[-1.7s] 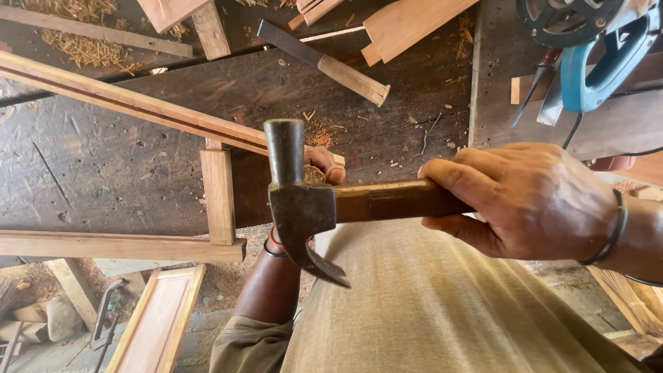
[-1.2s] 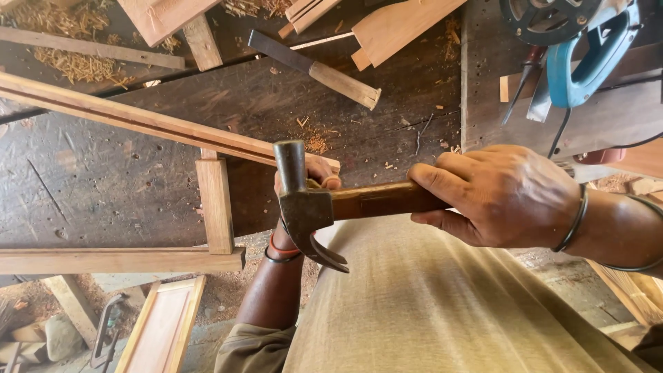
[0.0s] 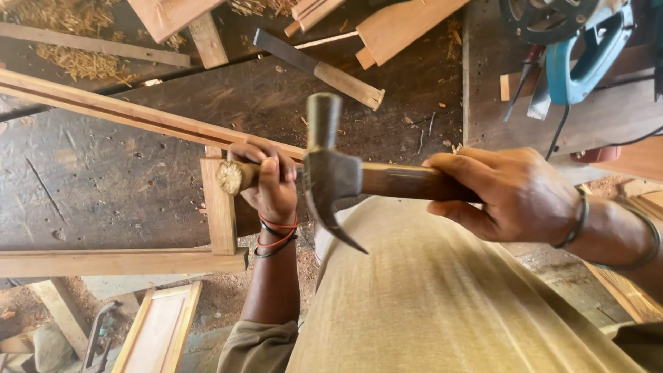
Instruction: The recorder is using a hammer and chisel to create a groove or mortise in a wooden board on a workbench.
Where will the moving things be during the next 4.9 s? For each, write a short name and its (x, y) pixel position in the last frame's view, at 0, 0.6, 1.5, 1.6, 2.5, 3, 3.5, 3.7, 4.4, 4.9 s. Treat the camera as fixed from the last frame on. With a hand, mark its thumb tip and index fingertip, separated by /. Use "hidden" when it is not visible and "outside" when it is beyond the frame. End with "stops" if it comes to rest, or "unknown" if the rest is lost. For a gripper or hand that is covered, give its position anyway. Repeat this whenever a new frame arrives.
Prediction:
claw hammer with wooden handle: (371, 179) (440, 147) (353, 222) (352, 225) (397, 161) (427, 154) (421, 154) (420, 153) (444, 141) (433, 190)
narrow chisel with round wooden handle: (249, 175) (298, 208) (320, 200) (317, 201) (280, 205) (281, 224) (337, 223) (330, 227) (324, 210) (319, 202)
left hand: (272, 159)/(261, 157) (346, 208)/(323, 199) (354, 201)/(335, 199) (351, 205)/(334, 199) (303, 180)/(301, 190) (291, 207)/(290, 213) (341, 223)/(322, 201) (332, 201)/(319, 213) (331, 188)/(323, 189) (346, 185)/(321, 171)
right hand: (432, 212)/(432, 165) (482, 194)/(489, 148) (444, 244)/(433, 190) (436, 248)/(431, 191) (448, 205)/(452, 168) (456, 185)/(464, 173) (451, 180)/(451, 162) (452, 181)/(452, 162) (490, 177)/(486, 145) (498, 208)/(491, 173)

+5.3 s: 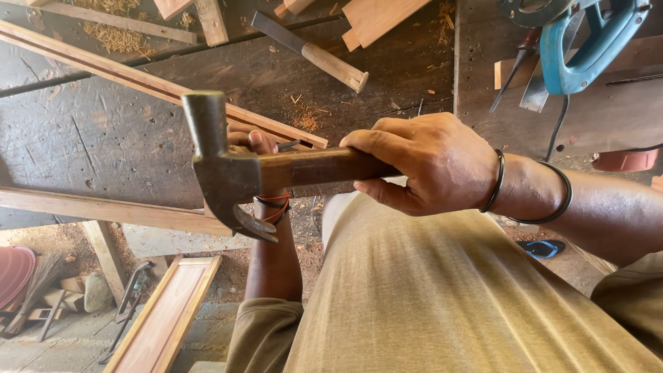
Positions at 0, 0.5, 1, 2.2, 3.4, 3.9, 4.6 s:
claw hammer with wooden handle: (275, 172) (270, 175) (269, 158) (284, 166) (309, 185) (309, 172) (396, 140)
narrow chisel with round wooden handle: (243, 152) (252, 158) (233, 141) (254, 150) (283, 165) (284, 153) (218, 136)
left hand: (257, 130)/(252, 138) (267, 135)/(263, 147) (248, 139)/(252, 137) (269, 125)/(268, 137) (296, 165)/(289, 154) (303, 156)/(297, 156) (181, 126)/(199, 118)
right hand: (361, 187)/(347, 142) (349, 191)/(339, 143) (348, 180)/(341, 129) (360, 187)/(352, 137) (379, 183)/(364, 147) (374, 181)/(361, 142) (422, 165)/(428, 145)

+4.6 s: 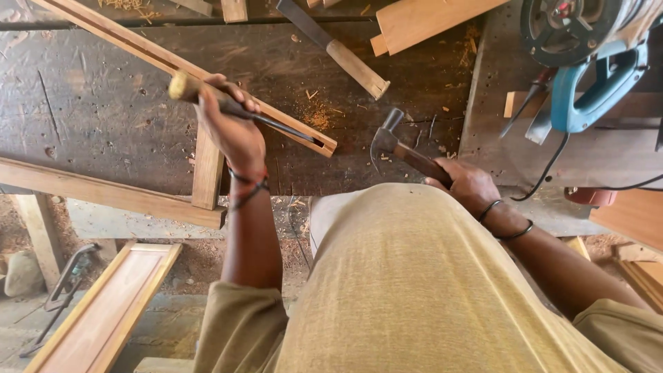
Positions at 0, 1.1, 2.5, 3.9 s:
narrow chisel with round wooden handle: (236, 109) (254, 172) (251, 171) (235, 108)
left hand: (201, 90)/(219, 85) (263, 153)/(259, 154) (254, 190)/(262, 153) (214, 111)/(242, 97)

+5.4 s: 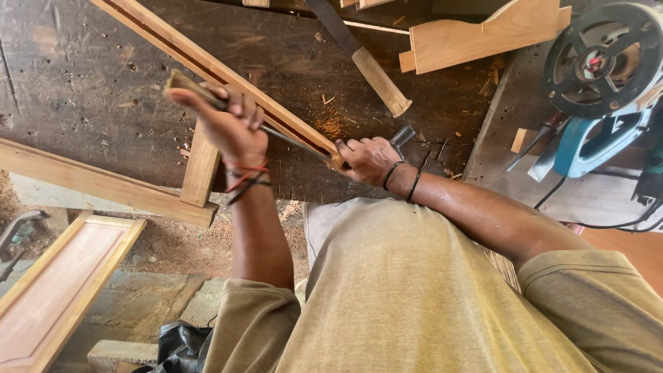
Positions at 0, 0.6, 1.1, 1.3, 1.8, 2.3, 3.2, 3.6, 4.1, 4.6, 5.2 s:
narrow chisel with round wooden handle: (238, 114) (242, 122) (277, 178) (261, 169) (269, 174) (255, 140) (252, 119) (242, 113) (184, 136) (239, 143) (241, 111)
left hand: (177, 101)/(221, 96) (207, 126)/(241, 107) (286, 203)/(291, 156) (240, 200)/(273, 157) (266, 206)/(282, 157) (244, 160)/(261, 129) (221, 123)/(255, 110) (189, 104)/(230, 98) (119, 144)/(179, 123) (203, 156)/(235, 128) (213, 110)/(247, 101)
right hand: (339, 173)/(339, 139) (339, 171)/(341, 141) (337, 171)/(338, 139) (338, 170)/(340, 141) (338, 170)/(339, 140) (338, 170)/(338, 139) (339, 171)/(340, 140) (338, 169)/(337, 139) (332, 167)/(336, 141) (332, 168)/(345, 151) (332, 168)/(346, 152)

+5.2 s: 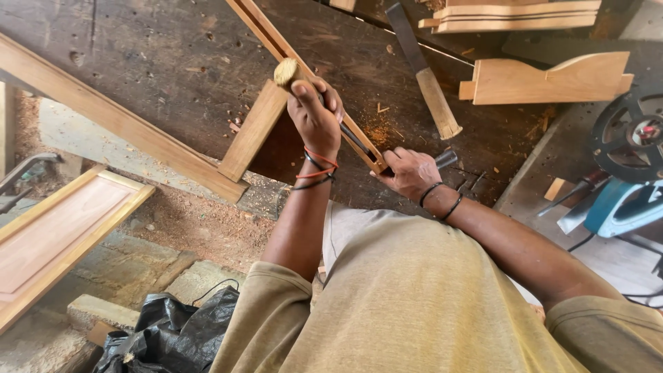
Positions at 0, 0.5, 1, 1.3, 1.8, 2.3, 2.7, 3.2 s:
narrow chisel with round wooden handle: (316, 97) (310, 93) (304, 112) (299, 111) (323, 139) (318, 110) (310, 100) (306, 103)
left hand: (295, 89)/(323, 90) (276, 77)/(308, 82) (252, 103)/(304, 102) (260, 112)/(292, 91) (323, 155)/(328, 126) (301, 112)/(316, 102) (275, 88)/(307, 86) (263, 93)/(305, 92)

